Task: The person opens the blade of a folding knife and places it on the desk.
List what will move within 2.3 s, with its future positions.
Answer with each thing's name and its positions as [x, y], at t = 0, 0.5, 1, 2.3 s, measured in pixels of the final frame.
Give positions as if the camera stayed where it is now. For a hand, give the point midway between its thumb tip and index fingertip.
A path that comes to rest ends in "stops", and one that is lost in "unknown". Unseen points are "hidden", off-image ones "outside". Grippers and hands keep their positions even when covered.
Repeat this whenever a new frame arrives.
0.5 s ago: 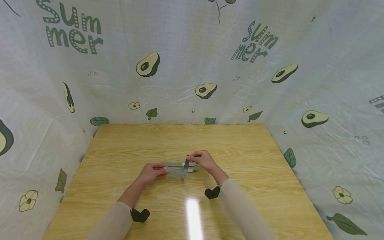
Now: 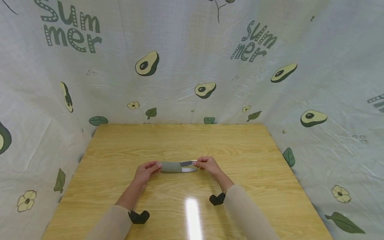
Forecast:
folding knife with gray-green handle: [178, 165] [178, 166] [178, 173] [179, 177]

